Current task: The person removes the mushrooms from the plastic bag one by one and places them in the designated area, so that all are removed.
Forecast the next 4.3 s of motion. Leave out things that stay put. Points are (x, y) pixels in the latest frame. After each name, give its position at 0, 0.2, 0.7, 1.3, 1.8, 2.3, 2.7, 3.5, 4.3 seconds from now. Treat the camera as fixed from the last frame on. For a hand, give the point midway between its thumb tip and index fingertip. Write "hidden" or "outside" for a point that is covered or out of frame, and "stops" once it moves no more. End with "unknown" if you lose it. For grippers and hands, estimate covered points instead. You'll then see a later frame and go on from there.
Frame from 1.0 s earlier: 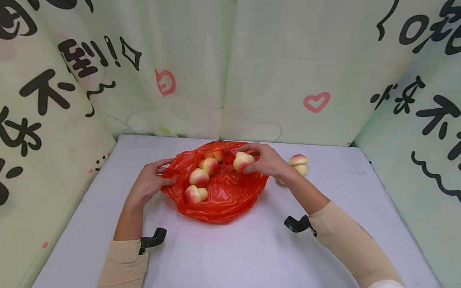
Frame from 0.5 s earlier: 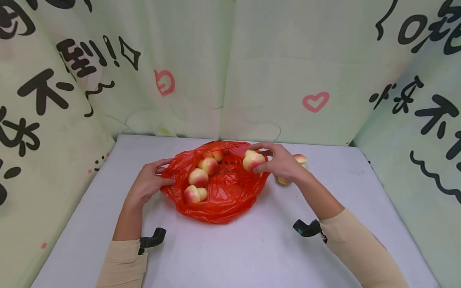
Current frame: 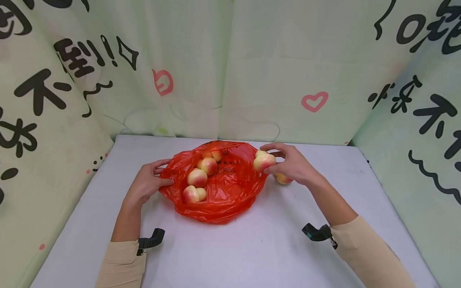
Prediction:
red-capped toy mushroom: (264, 162) (269, 162) (285, 164) (300, 169) (307, 176) (306, 183) (304, 185) stops
right hand: (267, 160) (273, 160) (288, 162) (302, 165) (308, 172) (308, 179) (307, 181) (305, 180) (308, 178)

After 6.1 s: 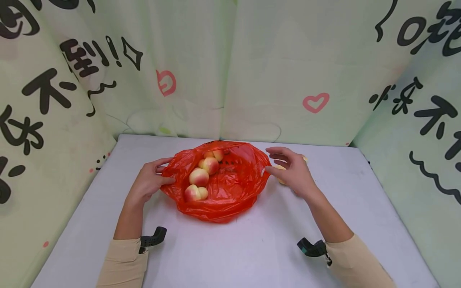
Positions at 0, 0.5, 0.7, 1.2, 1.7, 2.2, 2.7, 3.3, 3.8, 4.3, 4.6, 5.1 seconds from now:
red-capped toy mushroom: (195, 194) (195, 194) (195, 194) (195, 194) (195, 194) (195, 194) (195, 194) (192, 195) (192, 195) (193, 195) (194, 194) (205, 188)
right hand: (271, 158) (253, 156) (246, 155) (226, 158) (209, 172) (200, 184) (198, 190) (197, 194) (196, 195) (196, 195) (198, 194) (208, 186)

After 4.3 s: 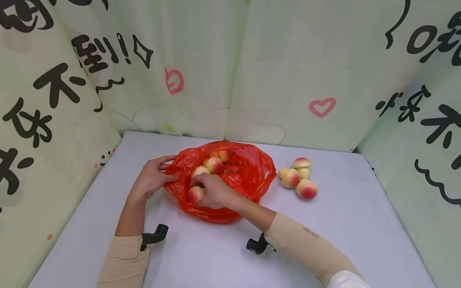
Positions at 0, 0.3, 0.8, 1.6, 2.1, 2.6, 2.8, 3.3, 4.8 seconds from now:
red-capped toy mushroom: (197, 194) (198, 193) (209, 188) (237, 183) (254, 181) (272, 181) (278, 182) (285, 188) (286, 194)
right hand: (200, 194) (202, 193) (213, 186) (240, 181) (257, 178) (275, 178) (281, 179) (288, 185) (289, 189)

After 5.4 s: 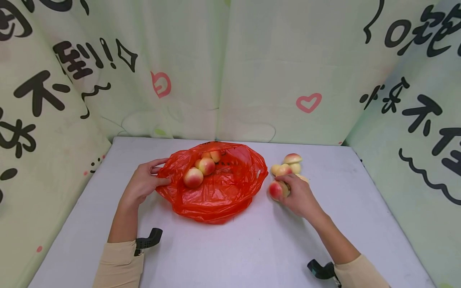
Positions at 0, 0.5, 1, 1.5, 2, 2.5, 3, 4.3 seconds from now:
right hand: (282, 186) (281, 186) (282, 184) (278, 175) (262, 167) (243, 160) (227, 154) (216, 151)

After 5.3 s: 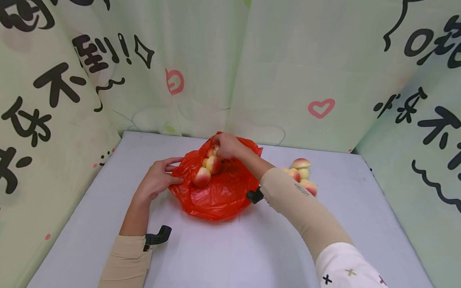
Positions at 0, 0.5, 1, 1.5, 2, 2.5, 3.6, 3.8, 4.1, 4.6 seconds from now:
red-capped toy mushroom: (215, 151) (215, 152) (219, 155) (226, 160) (229, 160) (233, 159) (257, 165) (265, 167) (275, 169) (292, 176)
right hand: (222, 149) (223, 151) (227, 154) (230, 153) (234, 154) (238, 154) (264, 163) (270, 165) (282, 167) (298, 174)

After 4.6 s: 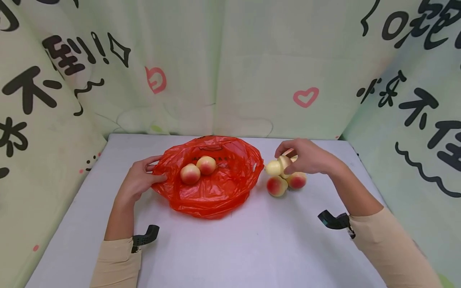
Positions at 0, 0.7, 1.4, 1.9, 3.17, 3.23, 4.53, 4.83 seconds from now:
red-capped toy mushroom: (278, 167) (294, 181) (299, 194) (297, 196) stops
right hand: (284, 165) (301, 178) (306, 191) (304, 193) (302, 194) (302, 194) (282, 174) (271, 167)

